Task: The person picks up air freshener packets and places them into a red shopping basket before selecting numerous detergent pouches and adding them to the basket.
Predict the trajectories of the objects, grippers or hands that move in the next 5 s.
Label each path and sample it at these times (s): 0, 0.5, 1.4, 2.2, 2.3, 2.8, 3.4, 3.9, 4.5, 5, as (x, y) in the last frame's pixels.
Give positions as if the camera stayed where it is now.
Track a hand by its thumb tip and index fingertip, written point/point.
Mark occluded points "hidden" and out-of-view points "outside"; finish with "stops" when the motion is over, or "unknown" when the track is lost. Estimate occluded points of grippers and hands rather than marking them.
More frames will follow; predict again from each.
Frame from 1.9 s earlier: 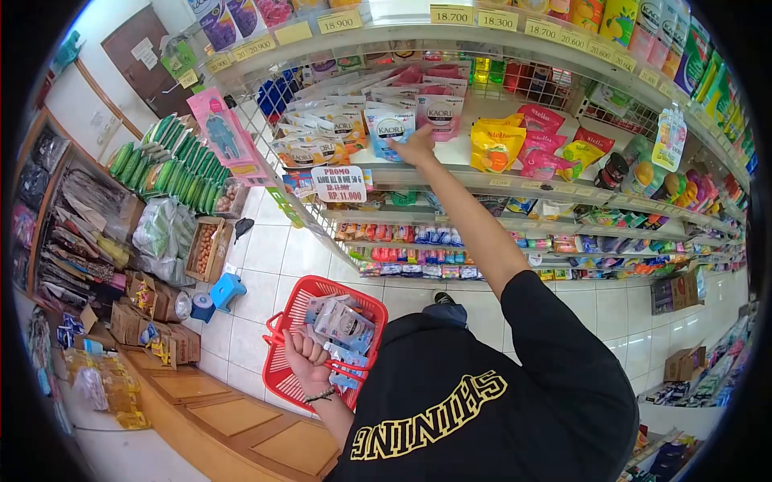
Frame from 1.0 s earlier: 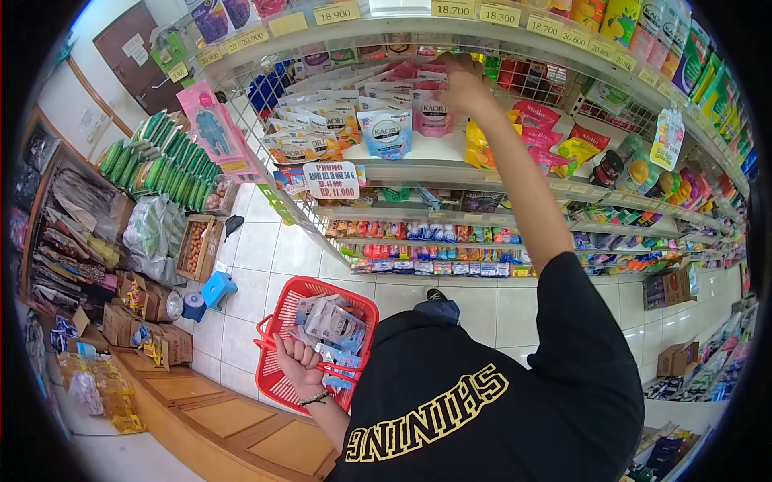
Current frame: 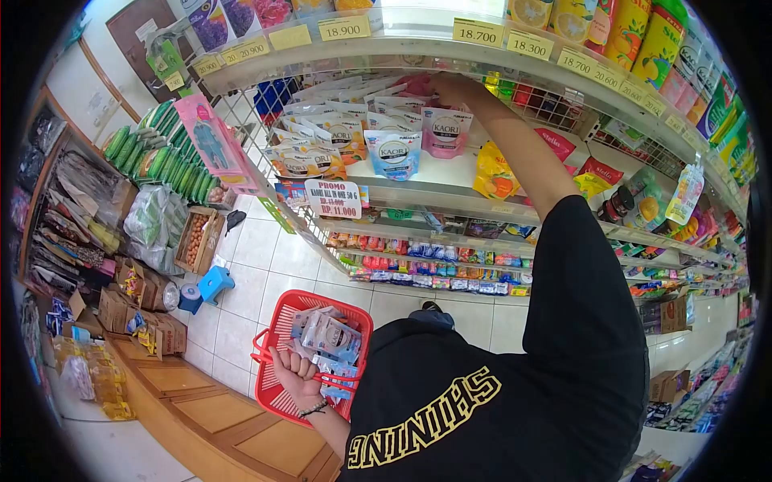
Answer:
red shopping basket: (309, 356) (307, 348) (310, 338) (316, 349) (316, 349) (318, 345) (330, 326) (338, 318) (342, 321) (334, 324)
bunch of pink Kaori pouches: (446, 128) (446, 128) (445, 131) (454, 129) (456, 128) (461, 123) (467, 107) (453, 99) (448, 107) (402, 190)
right hand: (434, 104)/(426, 92) (420, 103)/(411, 91) (444, 132)/(426, 82) (454, 124)/(431, 94) (453, 121)/(433, 94) (459, 109)/(450, 96) (467, 91)/(454, 69) (458, 78)/(453, 57) (467, 96)/(456, 85) (433, 200)/(426, 194)

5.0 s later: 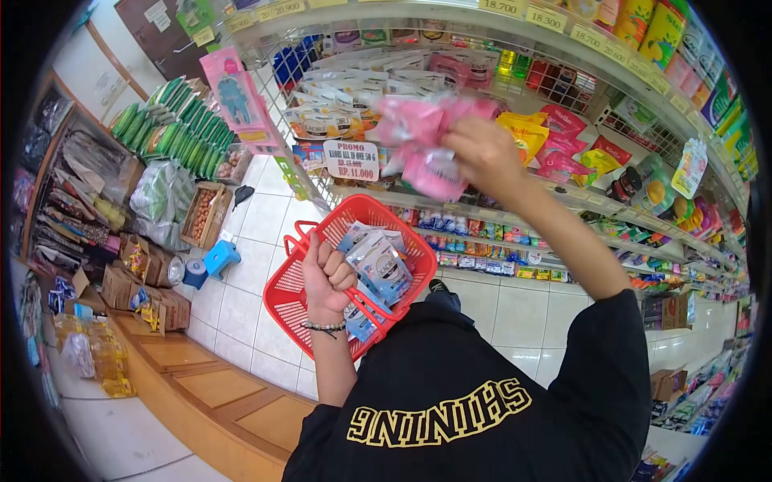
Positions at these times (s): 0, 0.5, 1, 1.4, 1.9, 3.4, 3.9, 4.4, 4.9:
red shopping basket: (350, 277) (323, 288) (303, 299) (324, 285) (329, 274) (339, 283) (330, 301) stops
bunch of pink Kaori pouches: (425, 142) (365, 247) (345, 279) (284, 304) hidden hidden hidden hidden hidden
blue Kaori pouch: hidden hidden hidden hidden hidden (409, 219) (425, 122) (406, 129) (407, 129)
left hand: (313, 234)/(318, 266) (303, 241)/(309, 276) (299, 247)/(316, 261) (299, 255)/(320, 256) (297, 253)/(316, 257) (291, 266)/(305, 269) (278, 284)/(293, 285) (273, 292)/(286, 293) (270, 291)/(284, 293)
right hand: (456, 150)/(450, 142) (382, 249)/(387, 243) (350, 278)/(348, 274) (318, 300)/(296, 285) (375, 259)/(368, 241) (421, 207)/(423, 190) (442, 127)/(446, 110) (414, 128)/(410, 108) (415, 142)/(452, 95)

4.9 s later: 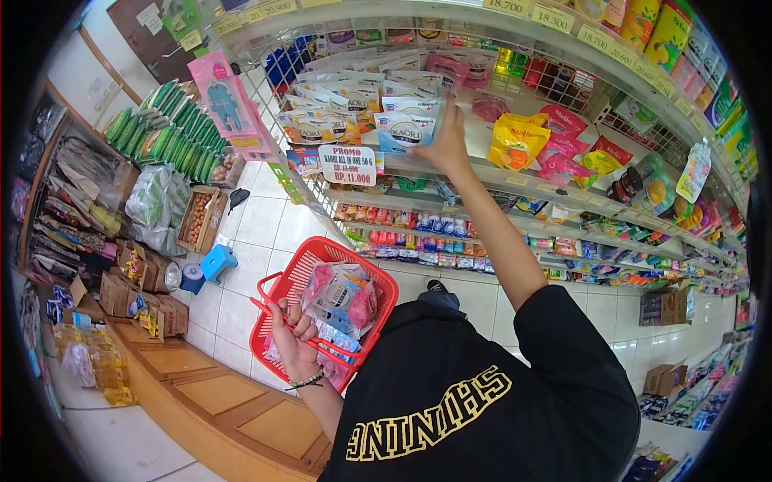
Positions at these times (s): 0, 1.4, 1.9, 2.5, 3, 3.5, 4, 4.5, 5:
right hand: (413, 146)/(451, 97) (438, 69)/(434, 52) (416, 76)/(412, 66) (410, 78)/(409, 69) (418, 57)/(414, 52) (423, 63)/(423, 60) (427, 54)/(436, 47) (454, 74)/(442, 86) (436, 253)/(430, 245)

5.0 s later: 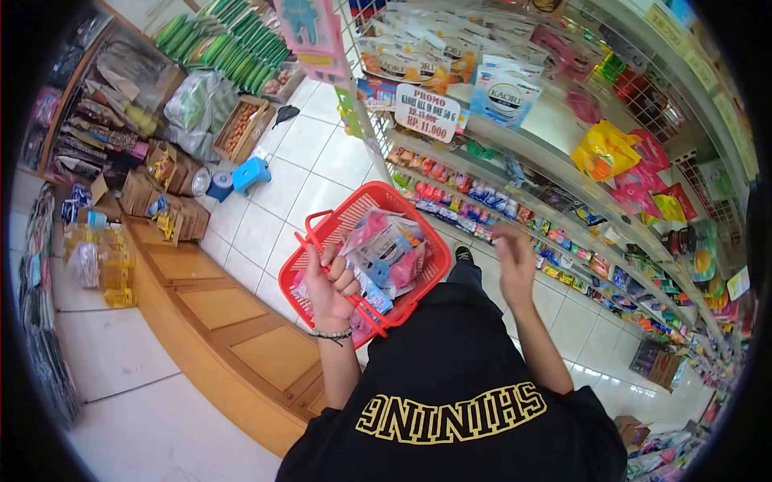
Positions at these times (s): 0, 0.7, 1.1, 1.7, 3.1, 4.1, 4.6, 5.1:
red shopping basket: (364, 265) (396, 291) (443, 316) (425, 274) (384, 328) (373, 311) (359, 325) (364, 322)
blue Kaori pouch: hidden hidden hidden (405, 277) (519, 262) (534, 115) (503, 102) (501, 101)
left hand: (309, 245)/(325, 263) (383, 256)/(398, 283) (400, 291)/(414, 321) (349, 258)/(359, 282) (309, 316)/(321, 334) (299, 304)/(310, 324) (289, 317)/(301, 335) (292, 318)/(303, 335)
right hand: (499, 242)/(496, 230) (410, 303)/(404, 282) (404, 308)/(408, 289) (402, 270)/(401, 257) (523, 277)/(516, 249) (529, 127)/(530, 117) (503, 112)/(506, 102) (506, 112)/(510, 94)

